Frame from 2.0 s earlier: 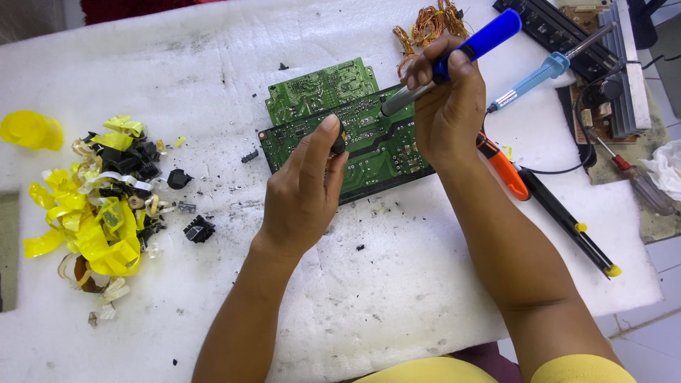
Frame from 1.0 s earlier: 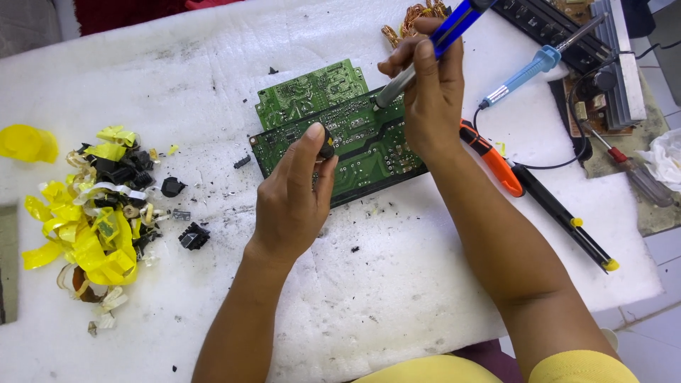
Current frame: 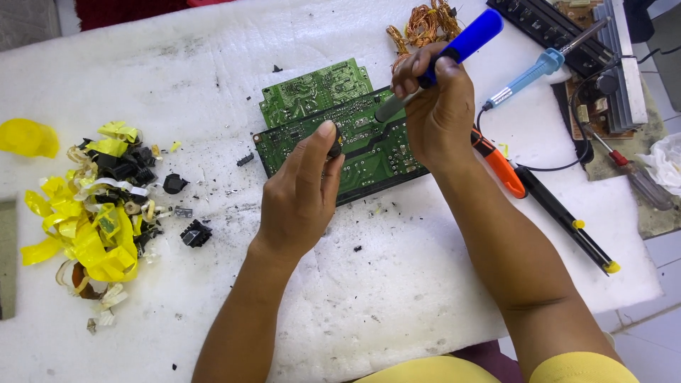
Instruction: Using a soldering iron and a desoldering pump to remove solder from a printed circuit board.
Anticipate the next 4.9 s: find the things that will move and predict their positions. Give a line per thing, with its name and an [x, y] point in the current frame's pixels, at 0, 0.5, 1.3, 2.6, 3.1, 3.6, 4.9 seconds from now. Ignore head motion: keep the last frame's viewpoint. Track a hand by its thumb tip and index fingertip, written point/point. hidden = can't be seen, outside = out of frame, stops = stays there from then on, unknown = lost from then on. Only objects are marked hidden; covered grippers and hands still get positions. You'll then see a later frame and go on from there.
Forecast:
blue and silver desoldering pump: [436, 67] [428, 66] [452, 55] [416, 75] [407, 69] [407, 68] [448, 65]
right hand: [435, 64]/[423, 72] [432, 61]/[407, 68] [511, 44]/[432, 58] [425, 67]/[402, 77] [394, 75]/[379, 62] [393, 75]/[380, 63] [510, 55]/[436, 71]

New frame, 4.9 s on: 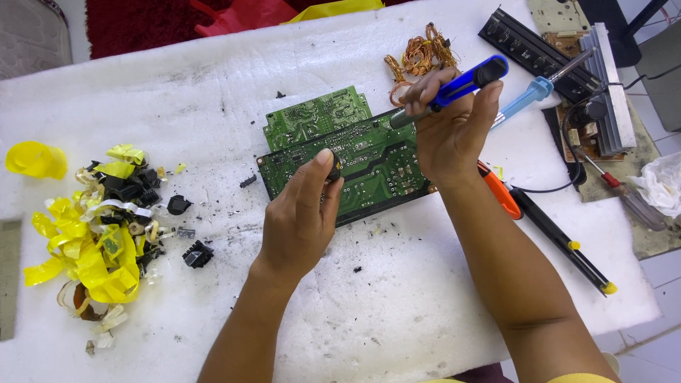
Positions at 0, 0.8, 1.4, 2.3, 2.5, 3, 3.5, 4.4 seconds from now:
blue and silver desoldering pump: [442, 98] [402, 106] [391, 97] [503, 69] [511, 72] [473, 75] [460, 77] [450, 64]
right hand: [498, 90]/[430, 103] [405, 104]/[388, 110] [386, 103]/[370, 95] [590, 60]/[502, 64] [592, 55]/[508, 68] [481, 63]/[471, 51] [469, 65]/[454, 55] [456, 55]/[444, 43]

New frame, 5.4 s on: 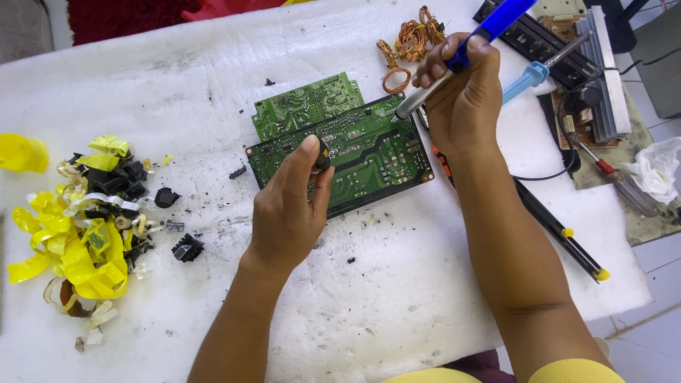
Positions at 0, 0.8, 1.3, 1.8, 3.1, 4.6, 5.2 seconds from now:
blue and silver desoldering pump: [462, 56] [417, 53] [499, 46] [496, 49] [436, 48] [463, 57] [435, 51]
right hand: [469, 40]/[451, 56] [409, 64]/[396, 47] [591, 38]/[492, 42] [524, 29]/[488, 48] [427, 54]/[415, 39] [470, 42]/[451, 56] [425, 58]/[414, 40]

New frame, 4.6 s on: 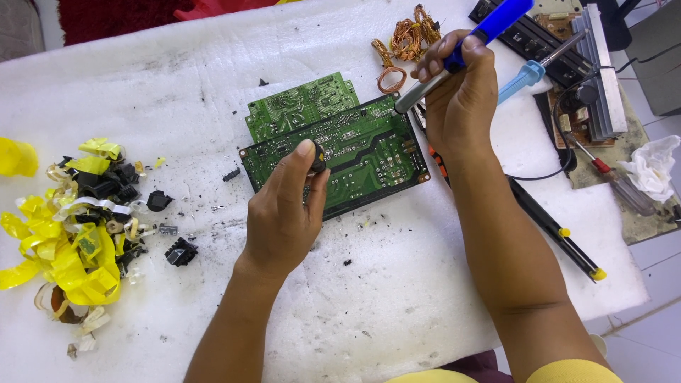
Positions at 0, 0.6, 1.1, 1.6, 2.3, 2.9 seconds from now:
blue and silver desoldering pump: [459, 56] [430, 50] [475, 40] [483, 64] [421, 75] [404, 79]
left hand: [325, 173]/[308, 151] [325, 172]/[306, 151] [325, 172]/[309, 149] [323, 171]/[300, 146] [319, 172]/[299, 137] [323, 171]/[298, 145]
right hand: [465, 41]/[447, 56] [420, 58]/[408, 40] [491, 32]/[474, 16] [572, 49]/[471, 70] [442, 65]/[404, 73] [420, 66]/[390, 76]

